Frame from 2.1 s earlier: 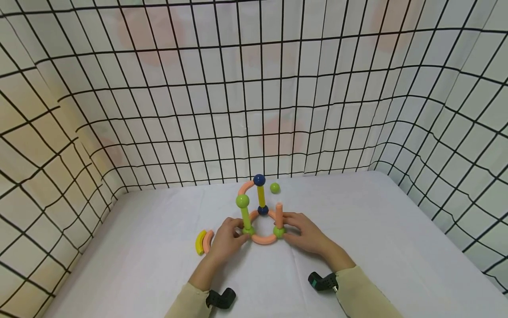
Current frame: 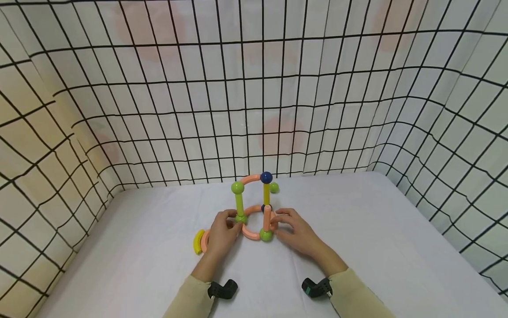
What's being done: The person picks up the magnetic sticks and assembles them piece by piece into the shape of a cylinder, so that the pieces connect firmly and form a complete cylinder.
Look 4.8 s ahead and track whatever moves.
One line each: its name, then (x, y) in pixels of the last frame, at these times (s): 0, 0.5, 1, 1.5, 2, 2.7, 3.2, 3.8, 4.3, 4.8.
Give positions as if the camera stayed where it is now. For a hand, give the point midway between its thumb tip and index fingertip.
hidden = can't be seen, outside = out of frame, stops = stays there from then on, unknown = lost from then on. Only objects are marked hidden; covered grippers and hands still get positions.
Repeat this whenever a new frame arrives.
right hand: (276, 226) (289, 202) (285, 190) (279, 186) (276, 187) (277, 189) (279, 193) (282, 194) (283, 190) (276, 194)

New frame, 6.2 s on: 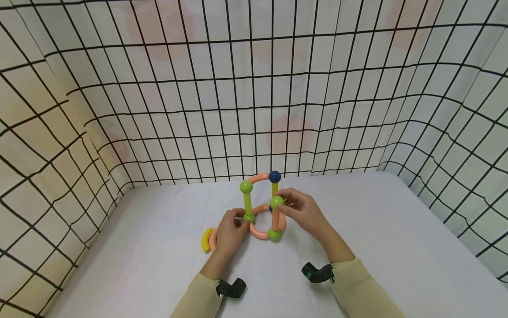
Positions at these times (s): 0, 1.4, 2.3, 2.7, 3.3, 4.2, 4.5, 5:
right hand: (279, 202) (275, 204) (275, 203) (277, 199) (289, 196) (281, 204) stops

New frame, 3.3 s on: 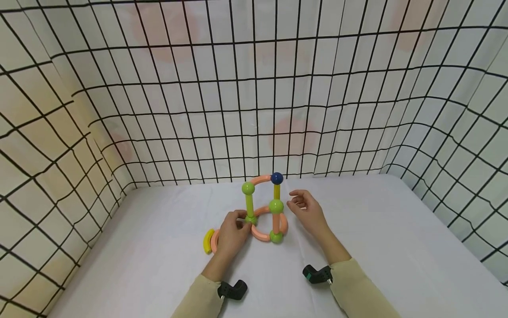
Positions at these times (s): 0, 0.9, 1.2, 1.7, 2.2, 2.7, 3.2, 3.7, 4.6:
magnetic stick and ball frame: (265, 208) (265, 208) (265, 208) (267, 209) (272, 209) (276, 210) stops
left hand: (253, 218) (253, 217) (253, 217) (253, 217) (253, 218) (253, 218) (253, 217) (255, 215) (229, 213)
right hand: (291, 198) (283, 206) (283, 206) (283, 207) (289, 209) (294, 213) stops

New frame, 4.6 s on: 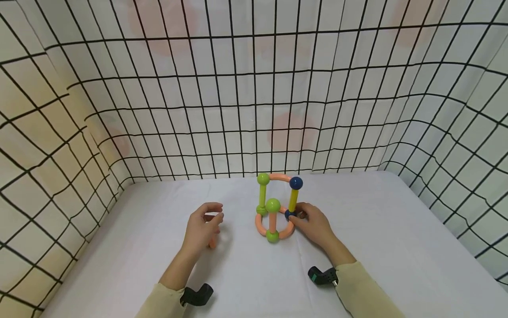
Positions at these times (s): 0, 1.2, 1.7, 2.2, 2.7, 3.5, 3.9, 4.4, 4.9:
yellow curved magnetic stick: (205, 236) (205, 236) (205, 236) (204, 235) (203, 236) (202, 234) (200, 231) (205, 227) (212, 222)
left hand: (227, 210) (211, 227) (212, 230) (211, 230) (211, 230) (209, 228) (206, 226) (209, 220) (217, 218)

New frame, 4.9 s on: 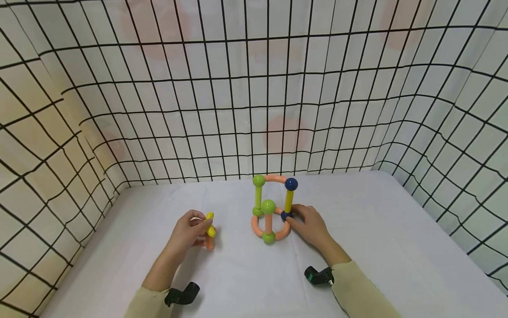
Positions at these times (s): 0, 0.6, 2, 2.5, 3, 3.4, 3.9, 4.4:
yellow curved magnetic stick: (209, 224) (226, 217) (253, 195) stops
left hand: (213, 220) (230, 213) (256, 191) (256, 190) (257, 191) (256, 190) (255, 190) (248, 193)

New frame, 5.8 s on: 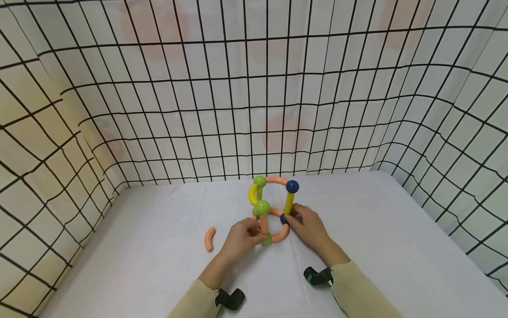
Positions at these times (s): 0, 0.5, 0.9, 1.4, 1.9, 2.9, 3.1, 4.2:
magnetic stick and ball frame: (271, 209) (270, 209) (270, 209) (269, 208) (268, 207) (266, 206) (266, 206) (262, 205)
green magnetic ball: (263, 208) (260, 207) (257, 205) (254, 202) (250, 199) (248, 197) (248, 197) (243, 189)
yellow curved magnetic stick: (252, 194) (250, 193) (249, 190) (248, 187) (249, 184) (248, 183) (248, 183) (253, 178)
left hand: (269, 234) (268, 234) (266, 232) (263, 230) (259, 226) (259, 225) (259, 224) (248, 217)
right hand: (288, 214) (289, 215) (288, 215) (287, 217) (286, 217) (285, 219) (285, 219) (278, 227)

